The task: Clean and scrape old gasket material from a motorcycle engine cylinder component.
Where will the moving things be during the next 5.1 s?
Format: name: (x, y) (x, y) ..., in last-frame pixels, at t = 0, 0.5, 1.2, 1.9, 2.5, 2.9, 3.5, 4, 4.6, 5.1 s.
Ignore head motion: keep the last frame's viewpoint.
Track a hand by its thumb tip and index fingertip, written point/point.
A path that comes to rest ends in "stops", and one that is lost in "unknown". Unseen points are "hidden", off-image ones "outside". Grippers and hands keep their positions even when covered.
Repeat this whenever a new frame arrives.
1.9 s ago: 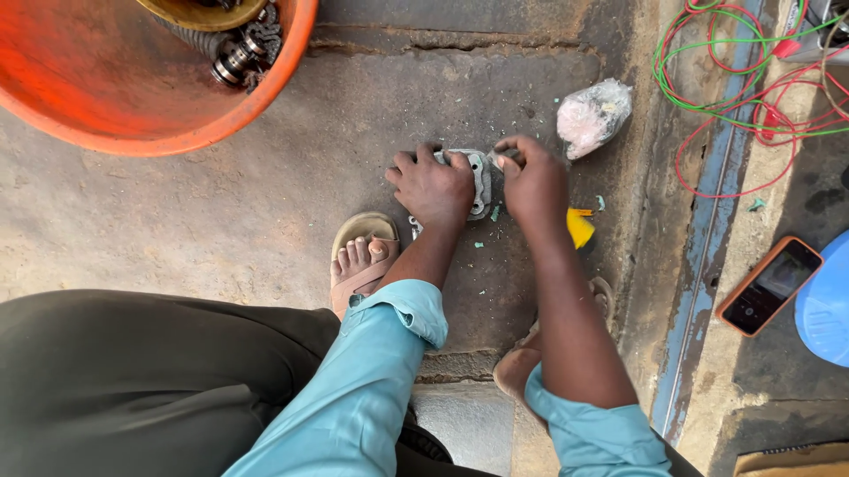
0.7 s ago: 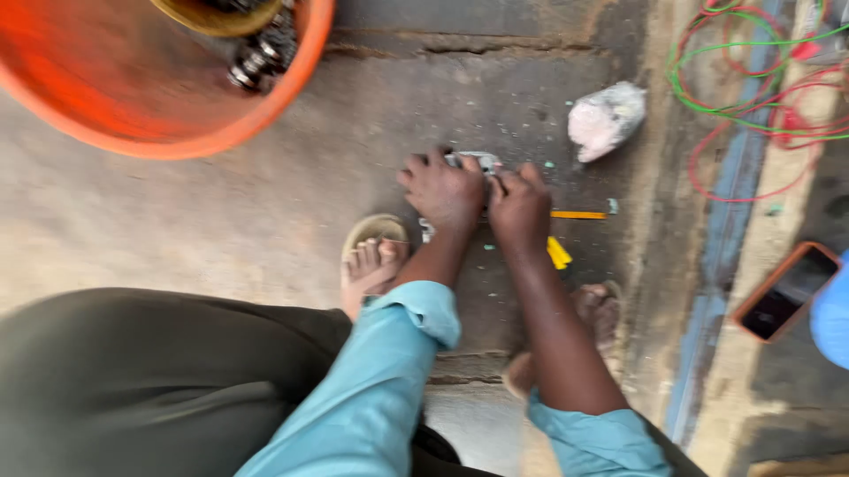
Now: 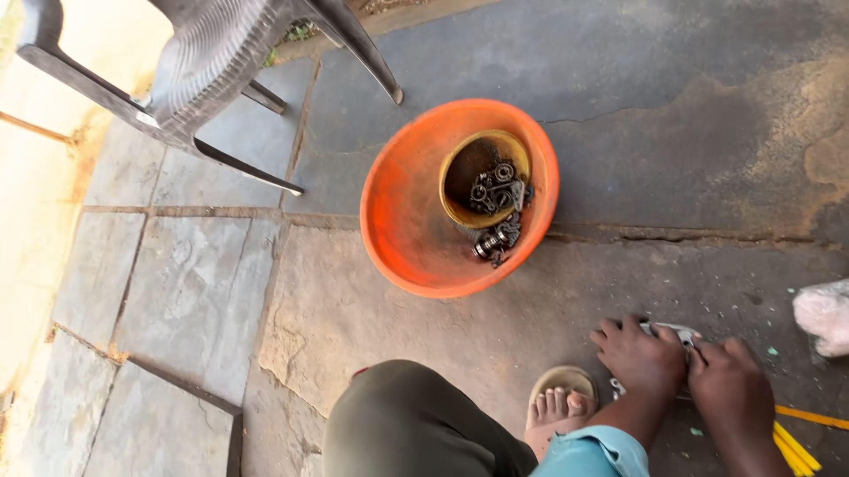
silver engine cylinder block: (667, 355) (657, 349) (649, 343) stops
yellow utility knife: (787, 445) (781, 446) (763, 427) (753, 425) (754, 422) (757, 427) (754, 423) (756, 422) (763, 424) (764, 426)
left hand: (658, 330)/(638, 325) (649, 326)/(622, 314) (639, 317)/(620, 308) stops
right hand: (693, 356)/(697, 346) (694, 356)/(699, 353) (677, 342)/(677, 329) (671, 338)/(675, 330) (675, 336)/(677, 322) (676, 340)/(679, 329) stops

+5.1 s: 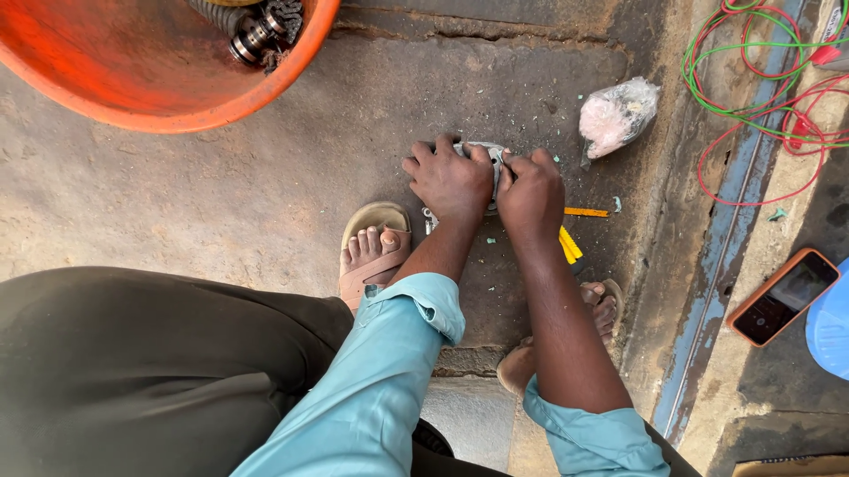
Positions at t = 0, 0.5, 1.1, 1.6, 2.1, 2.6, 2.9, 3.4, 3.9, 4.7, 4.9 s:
yellow utility knife: (566, 241) (568, 240) (580, 234) (586, 244) (565, 250) stops

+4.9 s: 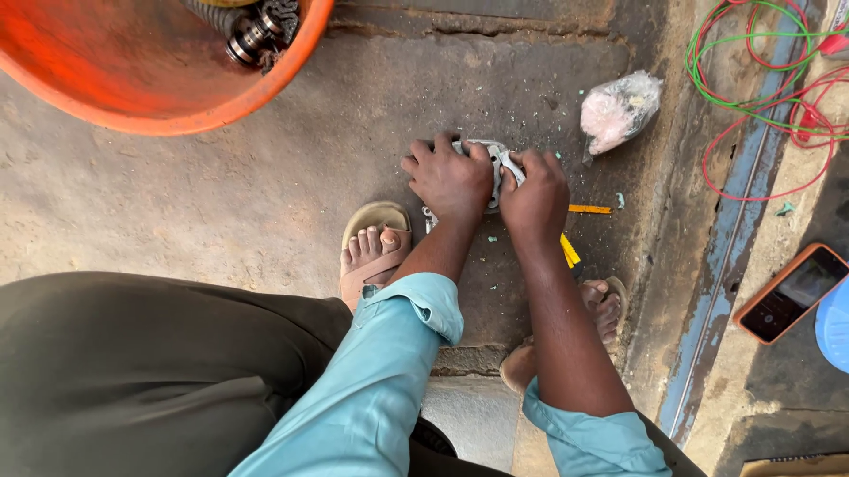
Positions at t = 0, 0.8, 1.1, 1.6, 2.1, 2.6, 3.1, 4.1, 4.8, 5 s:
silver engine cylinder block: (479, 176) (478, 175) (478, 174) (479, 175) (479, 176) (474, 174) (476, 165) (463, 157) (480, 164) (488, 160)
yellow utility knife: (566, 245) (566, 243) (566, 245) (567, 246) (566, 244) (550, 156) (520, 160) (562, 237) (580, 228) (587, 226)
left hand: (467, 147)/(450, 139) (468, 146)/(451, 138) (469, 145)/(453, 137) (469, 147)/(451, 139) (470, 147)/(450, 140) (476, 142)/(454, 130) (508, 180)/(462, 106) (459, 186)/(477, 116) (467, 176)/(483, 117) (469, 171)/(474, 110)
right hand: (506, 173)/(516, 161) (506, 171)/(516, 158) (506, 171)/(516, 158) (507, 171)/(517, 159) (507, 169)/(516, 157) (531, 160)/(544, 142) (509, 161)/(512, 153) (499, 171)/(505, 160) (521, 156)/(528, 148) (518, 157)/(525, 150)

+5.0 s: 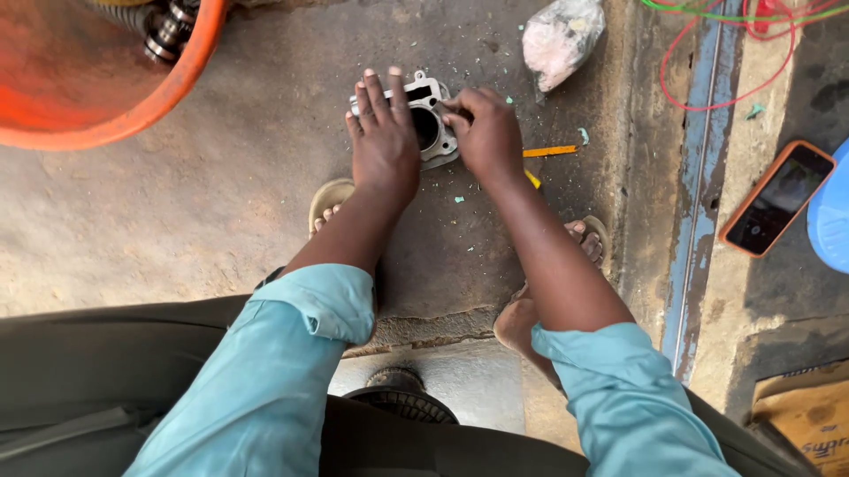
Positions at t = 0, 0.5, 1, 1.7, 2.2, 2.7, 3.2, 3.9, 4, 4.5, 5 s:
yellow utility knife: (529, 176) (539, 158) (543, 144) (536, 115) (527, 121) (440, 109) (492, 187) (497, 179) (496, 178) (507, 162) (505, 157)
left hand: (399, 137)/(387, 71) (456, 176)/(395, 77) (368, 88)/(337, 108) (368, 99)/(340, 102) (369, 96)/(340, 99) (370, 95)/(337, 98) (370, 95)/(337, 99) (369, 85)/(343, 100) stops
right hand: (446, 114)/(452, 105) (449, 107)/(453, 95) (456, 90)/(457, 71) (435, 117)/(429, 101) (421, 112)/(420, 90) (428, 108)/(433, 90) (427, 114)/(433, 108) (427, 114)/(431, 107) (424, 115)/(428, 105) (421, 112)/(423, 102) (421, 109)/(420, 95)

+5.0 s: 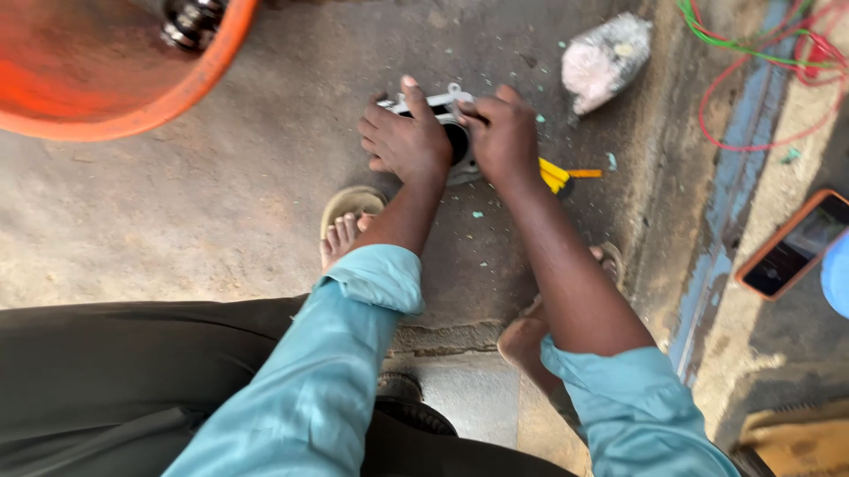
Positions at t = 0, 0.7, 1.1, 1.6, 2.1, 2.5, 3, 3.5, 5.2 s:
silver engine cylinder block: (439, 135) (438, 139) (437, 135) (440, 135) (446, 132) (462, 166) stops
yellow utility knife: (547, 171) (542, 165) (547, 172) (562, 161) (572, 177) (538, 189) hidden hidden (530, 261)
left hand: (410, 80)/(378, 97) (407, 84)/(376, 102) (405, 81)/(376, 99) (408, 78)/(377, 96) (414, 77)/(377, 94) (503, 154)/(493, 108) (489, 420)/(531, 392) outside unknown
right hand: (464, 115)/(464, 101) (452, 117)/(452, 104) (460, 117)/(459, 99) (476, 103)/(473, 86) (494, 110)/(495, 90) (537, 129)/(533, 126) (566, 241)/(531, 245) (559, 261)/(554, 272) (563, 216)/(554, 219)

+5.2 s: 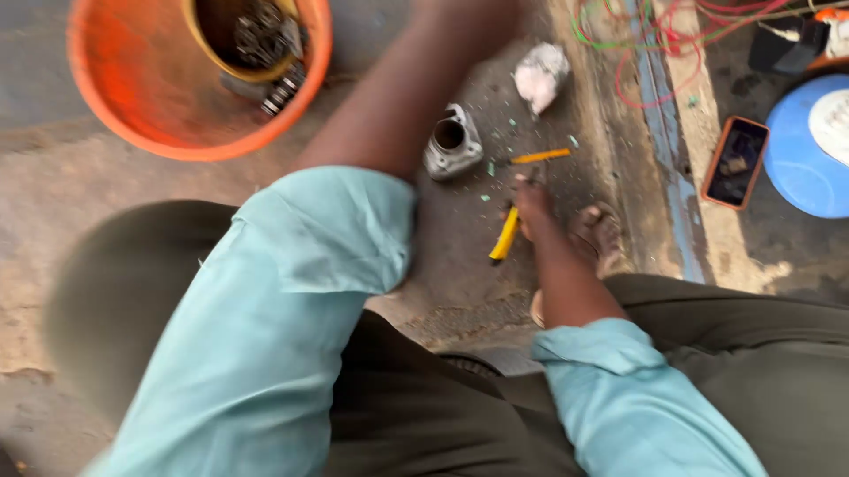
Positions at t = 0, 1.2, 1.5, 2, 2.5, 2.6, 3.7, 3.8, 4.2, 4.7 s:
silver engine cylinder block: (451, 140) (451, 140) (431, 129) (431, 126) (434, 127) (435, 126) (425, 126) (427, 122) (420, 130) (417, 125)
yellow utility knife: (509, 225) (490, 199) (504, 172) (473, 147) (475, 152) (475, 151) (468, 159) (469, 154) (471, 118) (460, 77)
right hand: (520, 179)/(516, 188) (463, 172)/(481, 165) (467, 138)/(476, 135) (453, 144)/(456, 113) (463, 145)/(460, 123) (461, 146)/(462, 124) (450, 152)/(450, 141) (450, 152)/(448, 140) (442, 97)/(437, 79) (478, 16)/(466, 52)

